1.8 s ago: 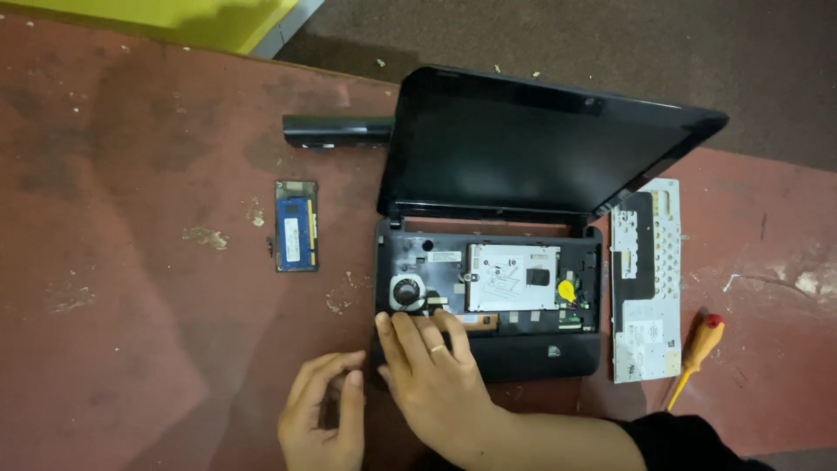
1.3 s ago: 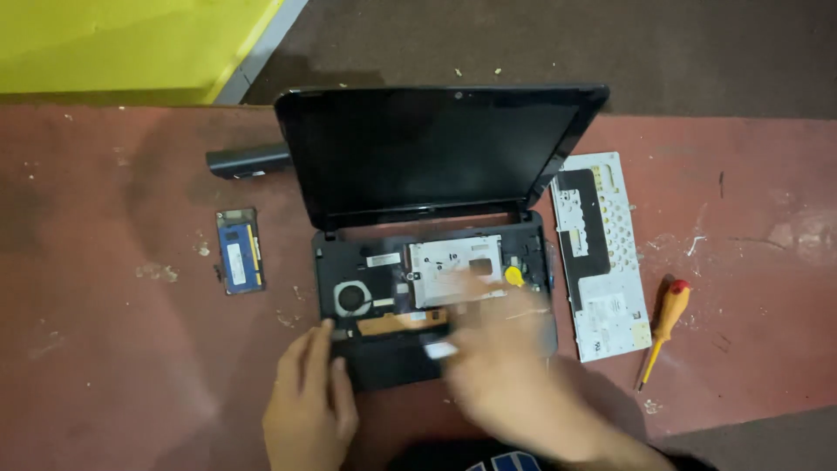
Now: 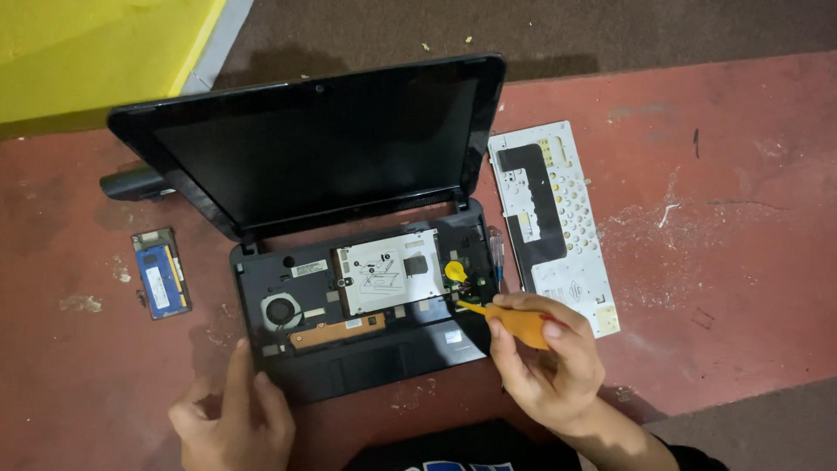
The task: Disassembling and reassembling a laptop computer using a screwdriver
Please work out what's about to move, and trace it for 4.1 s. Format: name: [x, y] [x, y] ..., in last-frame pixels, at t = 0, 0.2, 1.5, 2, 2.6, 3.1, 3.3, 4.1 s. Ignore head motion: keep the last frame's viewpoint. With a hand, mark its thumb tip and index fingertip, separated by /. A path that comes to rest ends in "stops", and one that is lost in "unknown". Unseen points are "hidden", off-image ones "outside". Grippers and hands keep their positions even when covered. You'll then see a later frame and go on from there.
orange screwdriver with red cap: [510, 321] [504, 313] [471, 333] [473, 309] [474, 318] [477, 313] [470, 314] [509, 268]
left hand: [252, 376]/[239, 345] [262, 370]/[251, 346] [472, 346]/[493, 288] [477, 344]/[502, 283] [464, 335]/[491, 308] [471, 311]/[490, 312] [461, 329]/[474, 269] [443, 305]/[434, 245]
right hand: [498, 325]/[547, 323] [496, 319]/[541, 313] [445, 329]/[508, 331] [460, 337]/[491, 321] [480, 349]/[477, 316] [511, 353]/[455, 315] [466, 329]/[491, 314] [513, 261]/[544, 273]

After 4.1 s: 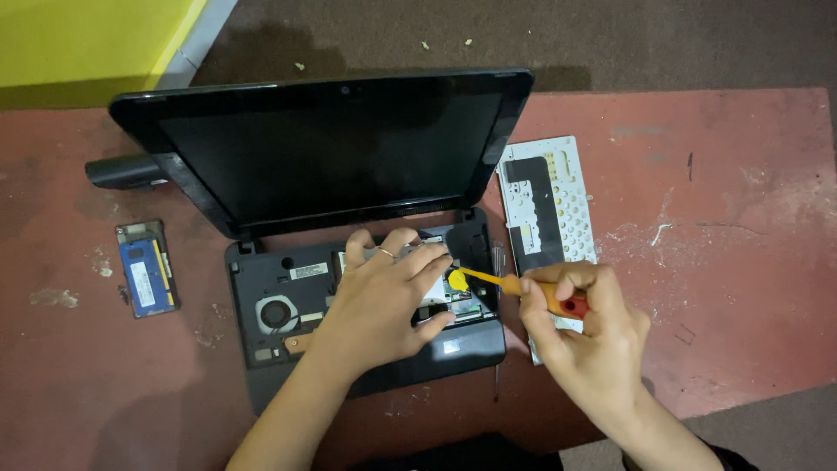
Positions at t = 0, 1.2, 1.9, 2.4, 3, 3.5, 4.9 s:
orange screwdriver with red cap: [526, 288] [491, 283] [491, 279] hidden hidden [481, 275] [563, 306]
left hand: [449, 317]/[443, 256] [481, 283]/[495, 293] [477, 278]/[492, 273] [475, 275]/[485, 282] [479, 282]/[491, 278] [477, 336]/[470, 296] [472, 341]/[466, 298]
right hand: [531, 281]/[563, 296] [509, 306]/[477, 274] [510, 300]/[495, 288] [547, 305]/[481, 272] [578, 331]/[462, 268] [460, 289]/[493, 280] [555, 301]/[589, 313]

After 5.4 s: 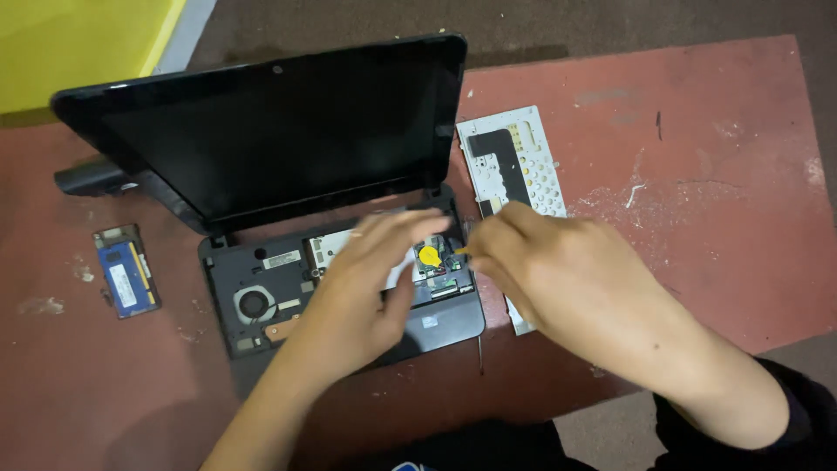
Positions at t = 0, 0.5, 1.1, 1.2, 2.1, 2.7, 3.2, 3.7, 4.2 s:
orange screwdriver with red cap: [468, 251] [491, 256] [482, 253] [480, 252] [502, 239] [489, 250] [486, 244] [501, 255] [411, 321]
left hand: [409, 266]/[446, 218] [483, 254]/[488, 254] [466, 249]/[472, 258] [463, 248]/[480, 250] [477, 258]/[483, 250] [481, 258]/[484, 250] [477, 274]/[478, 242] [438, 292]/[433, 230] [362, 338]/[346, 303]
right hand: [474, 267]/[486, 249] [516, 268]/[469, 234] [517, 268]/[458, 242] [487, 268]/[474, 237] [462, 254]/[529, 232] [469, 281]/[519, 248] [459, 253]/[523, 252] [495, 258]/[528, 234] [423, 325]/[448, 325]

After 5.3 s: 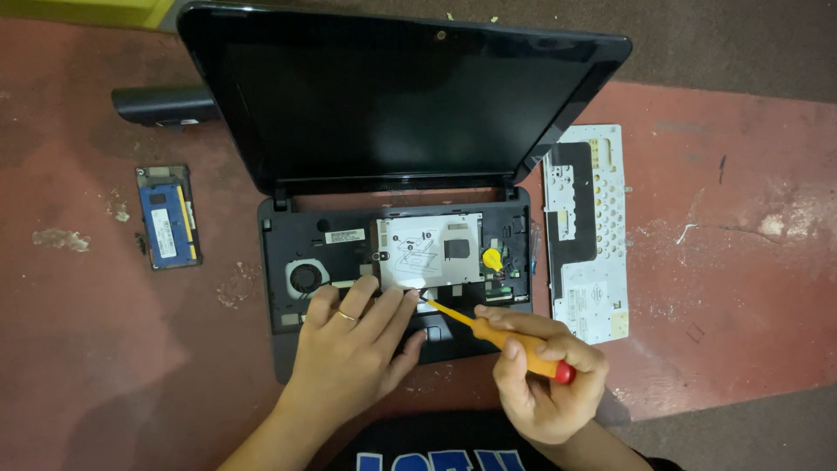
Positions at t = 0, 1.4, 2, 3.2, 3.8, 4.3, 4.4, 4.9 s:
orange screwdriver with red cap: [500, 338] [514, 331] [490, 331] [461, 326] [462, 330] [462, 331] [461, 330] [458, 322]
left hand: [421, 333]/[413, 293] [420, 331]/[415, 297] [420, 332]/[412, 298] [455, 336]/[456, 322] [456, 356]/[464, 325] [456, 352]/[470, 324] [444, 357]/[479, 322] [457, 342]/[452, 321]
right hand: [509, 347]/[543, 350] [525, 336]/[557, 344] [483, 345]/[506, 337] [428, 356]/[497, 321] [495, 380]/[475, 283] [463, 377]/[473, 308] [517, 372]/[428, 324] [433, 356]/[486, 325]

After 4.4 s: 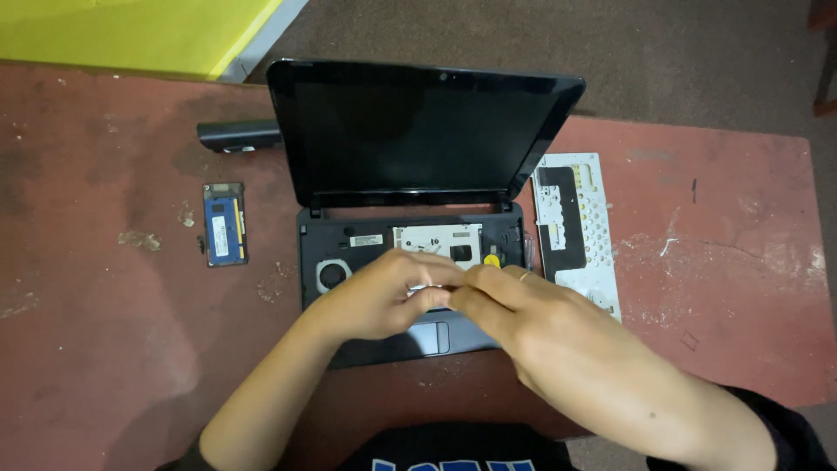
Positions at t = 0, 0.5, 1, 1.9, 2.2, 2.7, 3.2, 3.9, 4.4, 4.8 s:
orange screwdriver with red cap: [466, 296] [463, 291] [456, 296] [410, 293] [414, 289] [360, 284] [350, 282] [353, 290] [365, 285] [357, 294]
left hand: [452, 305]/[481, 291] [463, 306]/[459, 295] [440, 325]/[474, 265] [325, 308]/[346, 284] [327, 307]/[347, 283] [318, 289]/[345, 258] [359, 335]/[355, 274] [353, 301]/[362, 279] [349, 288]/[355, 284] [351, 310]/[371, 255]
right hand: [514, 331]/[439, 287] [443, 316]/[486, 290] [439, 306]/[477, 301] [429, 290]/[436, 286] [433, 289]/[441, 281] [363, 335]/[360, 298] [298, 308]/[392, 287] [327, 339]/[377, 275] [332, 314]/[401, 276] [325, 305]/[392, 288]

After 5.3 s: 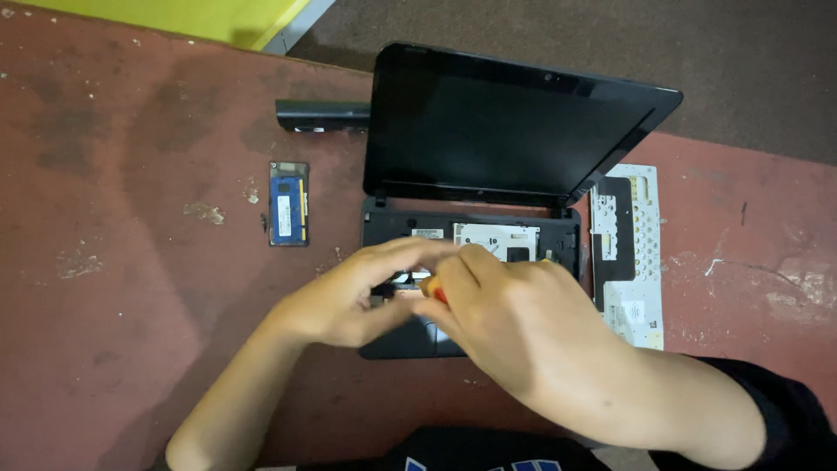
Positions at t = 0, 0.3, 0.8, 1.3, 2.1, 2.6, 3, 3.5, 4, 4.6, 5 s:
orange screwdriver with red cap: [432, 288] [442, 295] [425, 290] [438, 292] [443, 297] [460, 301] [429, 297] [392, 297] [417, 291] [453, 282] [412, 301]
left hand: [435, 304]/[458, 266] [440, 309]/[440, 287] [426, 295]/[439, 279] [417, 272]/[449, 250] [390, 275]/[426, 233] [360, 276]/[361, 258] [357, 271]/[362, 255] [357, 269]/[361, 254] [321, 255]/[346, 243] [356, 256]/[374, 246] [353, 255]/[373, 247]
right hand: [416, 308]/[459, 297] [417, 330]/[458, 272] [401, 300]/[464, 296] [423, 309]/[455, 296] [434, 305]/[469, 309] [471, 304]/[491, 300] [436, 298]/[454, 300] [398, 310]/[399, 318] [397, 313]/[368, 310] [445, 297]/[489, 258] [412, 315]/[445, 311]

